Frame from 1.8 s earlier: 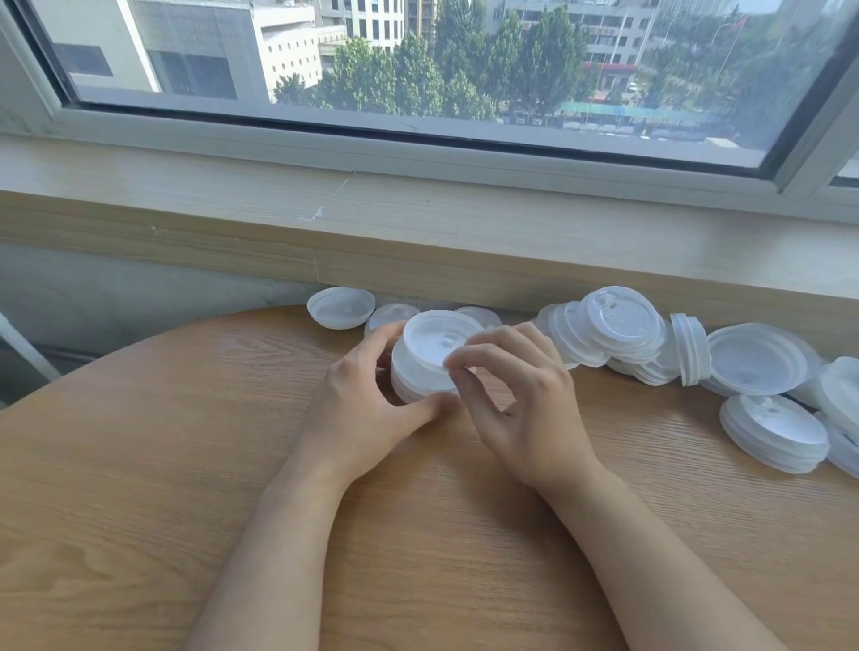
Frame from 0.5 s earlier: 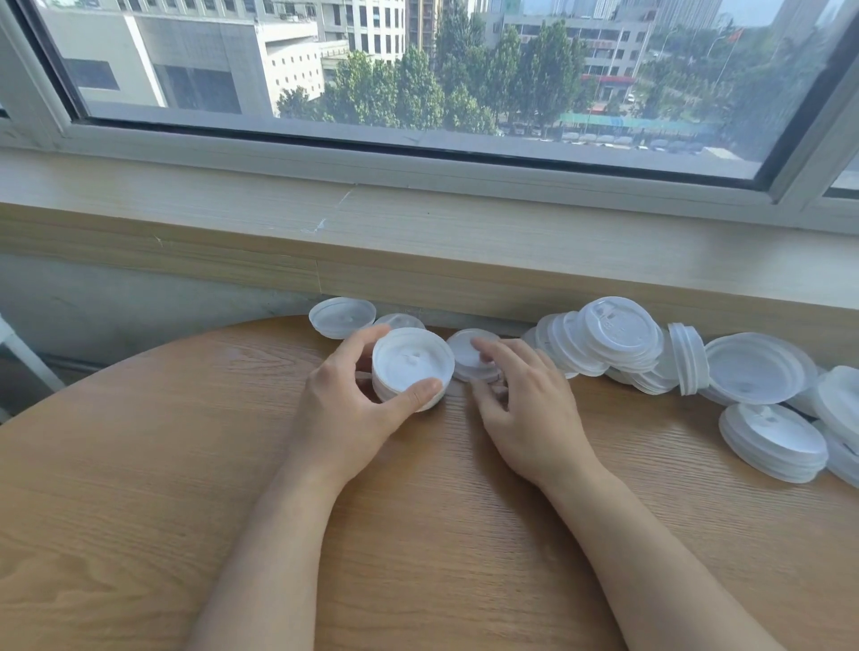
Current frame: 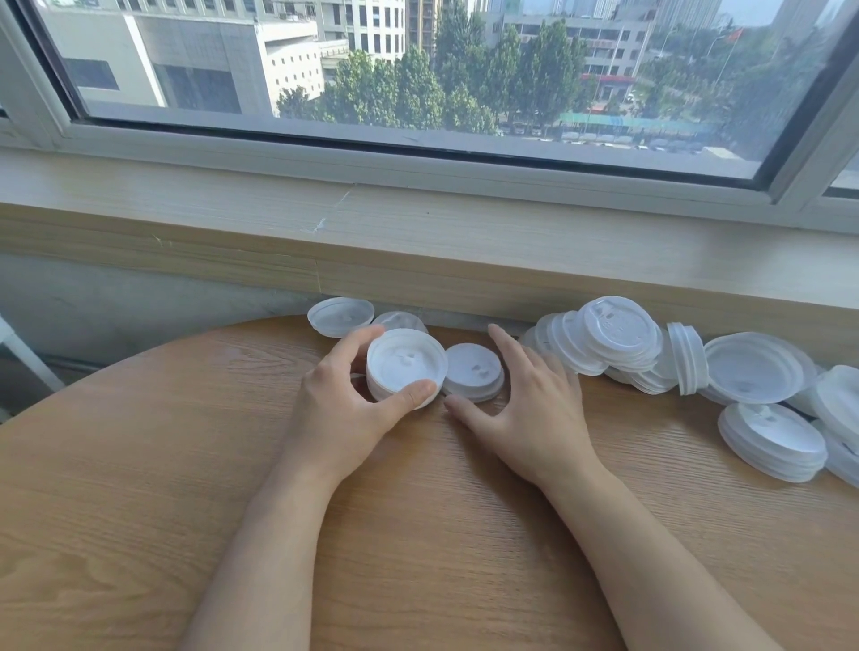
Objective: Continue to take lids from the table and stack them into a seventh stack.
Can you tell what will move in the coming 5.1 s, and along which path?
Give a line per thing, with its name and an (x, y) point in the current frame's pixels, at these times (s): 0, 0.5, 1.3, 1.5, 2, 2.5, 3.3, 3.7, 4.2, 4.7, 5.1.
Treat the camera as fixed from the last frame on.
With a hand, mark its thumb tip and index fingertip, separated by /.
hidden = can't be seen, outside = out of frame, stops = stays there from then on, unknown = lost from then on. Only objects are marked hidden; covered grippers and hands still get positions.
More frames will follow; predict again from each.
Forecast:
tall stack of white cup lids: (407, 368) (416, 368) (428, 373) (429, 375) (367, 400) (294, 382) (285, 393) (291, 376) (295, 382) (312, 385) (316, 386)
small bunch of white cup lids: (472, 370) (483, 343) (431, 363) (430, 366) hidden hidden hidden hidden hidden hidden hidden
white plastic cup lid: (341, 317) (341, 317) (341, 317) (341, 317) (341, 317) (332, 318) (290, 347) (283, 362) hidden hidden hidden
small bunch of white cup lids: (399, 322) (399, 322) (399, 322) (399, 322) (399, 322) (399, 322) (399, 322) (399, 322) (399, 322) (408, 346) (392, 365)
left hand: (429, 389)/(391, 329) (441, 393)/(399, 324) (453, 396)/(418, 323) (450, 399)/(414, 327) (400, 428)/(349, 350) (321, 404)/(271, 334) (321, 410)/(267, 331) (303, 394)/(260, 321) (308, 396)/(265, 341) (324, 401)/(288, 339) (333, 407)/(293, 344)
right hand: (449, 393)/(493, 319) (480, 363)/(505, 303) (460, 360)/(458, 330) (451, 370)/(452, 337) (429, 385)/(427, 349) (362, 335)/(358, 315) (334, 369)/(330, 368) (332, 363)/(339, 327) (328, 374)/(334, 338) (379, 382)/(417, 308) (383, 394)/(410, 327)

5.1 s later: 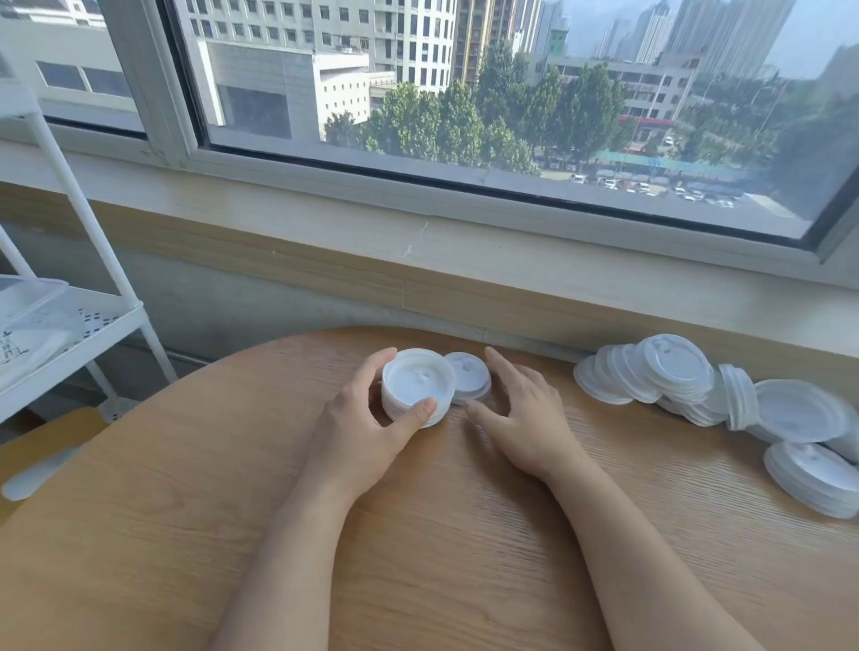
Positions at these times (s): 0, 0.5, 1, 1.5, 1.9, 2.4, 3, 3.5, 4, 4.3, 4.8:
tall stack of white cup lids: (417, 387) (494, 417) (566, 437) (575, 420) (573, 420) (572, 418) (572, 418) (562, 411) (548, 404) stops
small bunch of white cup lids: (466, 377) (540, 393) (575, 389) (569, 405) (567, 406) hidden hidden hidden hidden hidden hidden
small bunch of white cup lids: (674, 365) (674, 365) (674, 365) (674, 365) (674, 365) (676, 365) (643, 364) (615, 440) (603, 431) (605, 422) (607, 420)
left hand: (434, 405)/(397, 350) (512, 446)/(472, 375) (599, 466)/(550, 385) (604, 458)/(551, 374) (595, 437)/(551, 368) (584, 437)/(543, 372) (585, 437)/(542, 371) (578, 430)/(531, 365) (563, 423)/(517, 361) stops
right hand: (467, 400)/(487, 346) (544, 418)/(556, 390) (602, 431)/(597, 424) (601, 443)/(592, 430) (599, 420)/(597, 385) (683, 399)/(715, 365) (655, 399)/(664, 372) (624, 416)/(637, 391) (594, 442)/(611, 397) (598, 436)/(612, 399) (628, 414)/(634, 382)

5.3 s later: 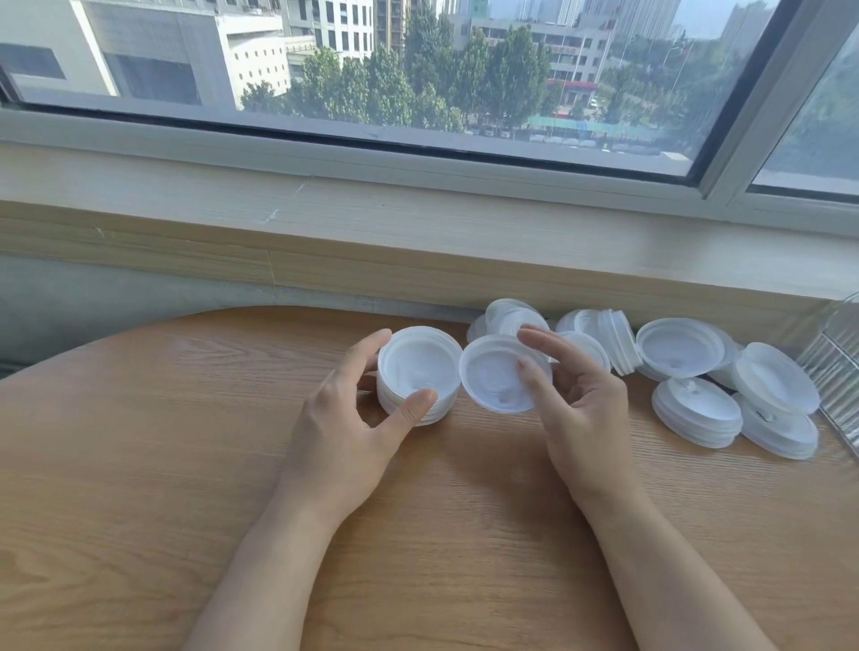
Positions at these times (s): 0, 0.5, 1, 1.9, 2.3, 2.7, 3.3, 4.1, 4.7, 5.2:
tall stack of white cup lids: (419, 375) (444, 399) (451, 392) (438, 385) (438, 385) (438, 384) (431, 388) (443, 393) (443, 388) (422, 381)
small bunch of white cup lids: (505, 373) (487, 368) (457, 375) hidden hidden hidden hidden hidden hidden hidden
small bunch of white cup lids: (584, 353) (584, 353) (584, 353) (566, 369) (529, 355) (534, 348) (485, 351) (452, 373) (446, 375) hidden
small bunch of white cup lids: (521, 322) (521, 322) (521, 322) (521, 322) (521, 322) (521, 322) (521, 322) (521, 322) (521, 322) (513, 344)
left hand: (431, 398)/(390, 329) (465, 427)/(429, 341) (463, 418)/(431, 335) (455, 417)/(413, 330) (458, 418)/(414, 329) (457, 416)/(415, 328) (459, 416)/(415, 329) (469, 438)/(423, 330) (450, 400)/(422, 331) (448, 406)/(401, 329)
right hand: (520, 365)/(521, 337) (484, 372)/(503, 321) (455, 392)/(469, 334) (535, 389)/(580, 330) (496, 375)/(537, 313) (496, 372)/(544, 314) (475, 385)/(513, 350) (447, 409)/(476, 355) (454, 399)/(465, 338) (493, 379)/(523, 320)

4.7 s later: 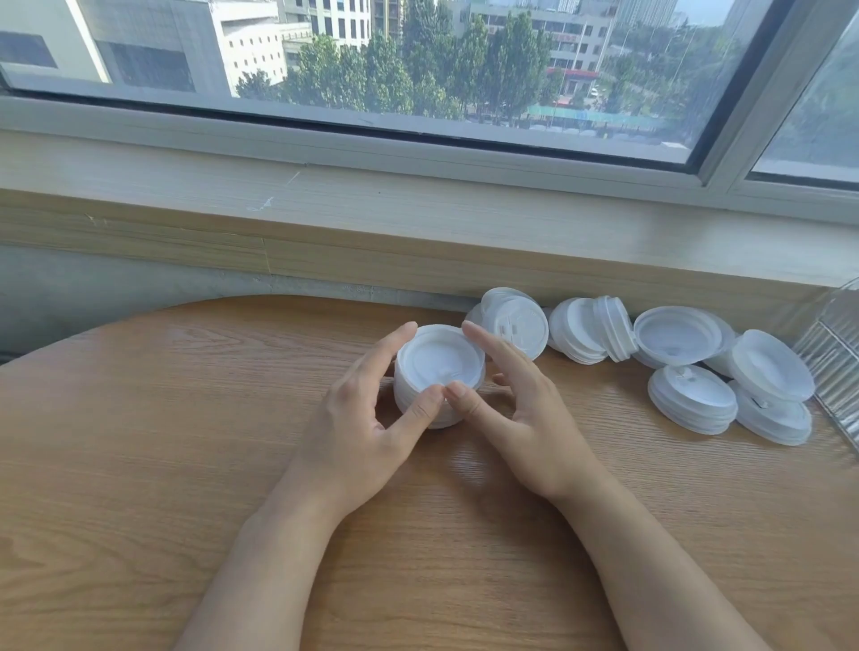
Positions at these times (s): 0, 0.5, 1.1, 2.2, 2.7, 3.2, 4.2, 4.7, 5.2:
tall stack of white cup lids: (439, 375) (418, 367) (410, 364) (412, 362) (438, 385) (446, 376) (415, 363) stops
small bunch of white cup lids: (518, 326) (508, 329) (480, 354) (510, 333) (460, 348) (452, 352) hidden hidden hidden
white plastic cup lid: (499, 299) (499, 299) (499, 299) (499, 299) (499, 299) (499, 299) (509, 319) (503, 329) (504, 308)
left hand: (446, 386)/(418, 318) (443, 392)/(397, 316) (438, 383)/(390, 312) (444, 394)/(388, 314) (474, 421)/(437, 325) (473, 412)/(429, 312) (444, 387)/(393, 308) stops
right hand: (450, 385)/(461, 325) (489, 367)/(520, 307) (457, 390)/(490, 310) (485, 355)/(538, 301) (446, 388)/(484, 307) (459, 366)/(474, 308) (506, 373)/(492, 354) (504, 366)/(505, 342) (500, 366)/(496, 319)

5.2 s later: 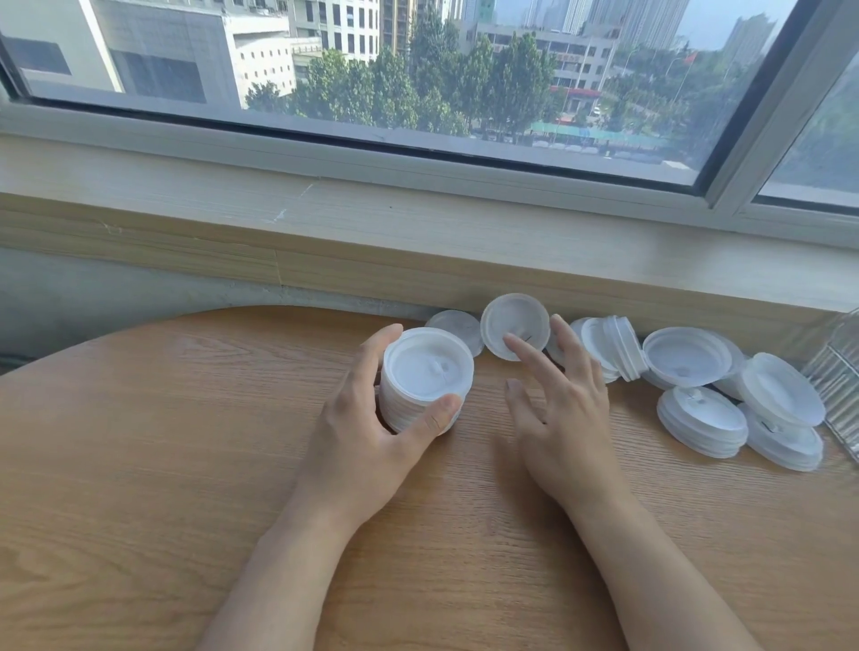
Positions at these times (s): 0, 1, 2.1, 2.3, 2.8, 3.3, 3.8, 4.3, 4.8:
tall stack of white cup lids: (425, 378) (424, 380) (423, 381) (423, 383) (398, 370) (382, 364) (385, 365) (394, 368) (400, 368)
white plastic cup lid: (515, 326) (519, 370) (426, 363) (424, 366) hidden hidden hidden hidden hidden
small bunch of white cup lids: (455, 330) (455, 330) (455, 330) (455, 330) (455, 330) (453, 342) (463, 351) (460, 355) (459, 317)
left hand: (457, 405)/(405, 325) (457, 407)/(403, 324) (446, 387)/(401, 317) (445, 396)/(402, 323) (438, 389)/(373, 315) (422, 380)/(354, 312) (422, 382)/(355, 312) (434, 390)/(369, 313) (431, 382)/(369, 306)
right hand: (510, 384)/(507, 337) (511, 389)/(506, 382) (487, 374)/(471, 341) (482, 377)/(466, 344) (482, 380)/(483, 336) (433, 360)/(448, 339) (444, 385)/(459, 311) (453, 373)/(471, 349) (475, 354)/(470, 343)

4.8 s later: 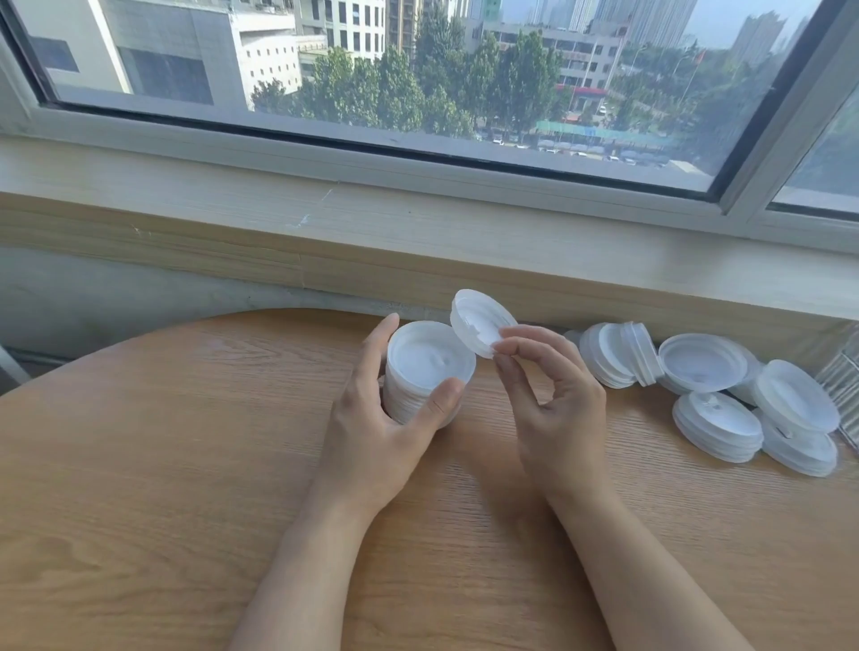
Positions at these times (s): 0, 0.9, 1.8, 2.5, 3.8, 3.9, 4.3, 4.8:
tall stack of white cup lids: (428, 372) (431, 373) (522, 400) (575, 394) (506, 368) (503, 367) (508, 369) (500, 367)
small bunch of white cup lids: (485, 323) (438, 349) hidden hidden hidden hidden hidden hidden
small bunch of white cup lids: (642, 353) (642, 353) (642, 353) (645, 347) (574, 359) (572, 358) (564, 355) (579, 355)
left hand: (460, 386)/(397, 312) (440, 375)/(402, 317) (533, 413)/(494, 345) (580, 400)/(548, 339) (533, 387)/(485, 316) (530, 385)/(480, 315) (539, 385)/(487, 318) (528, 384)/(479, 313)
right hand: (499, 359)/(494, 349) (472, 359)/(465, 321) (573, 401)/(571, 363) (640, 395)/(632, 362) (553, 395)/(605, 320) (545, 389)/(596, 318) (544, 387)/(590, 319) (557, 371)/(600, 324)

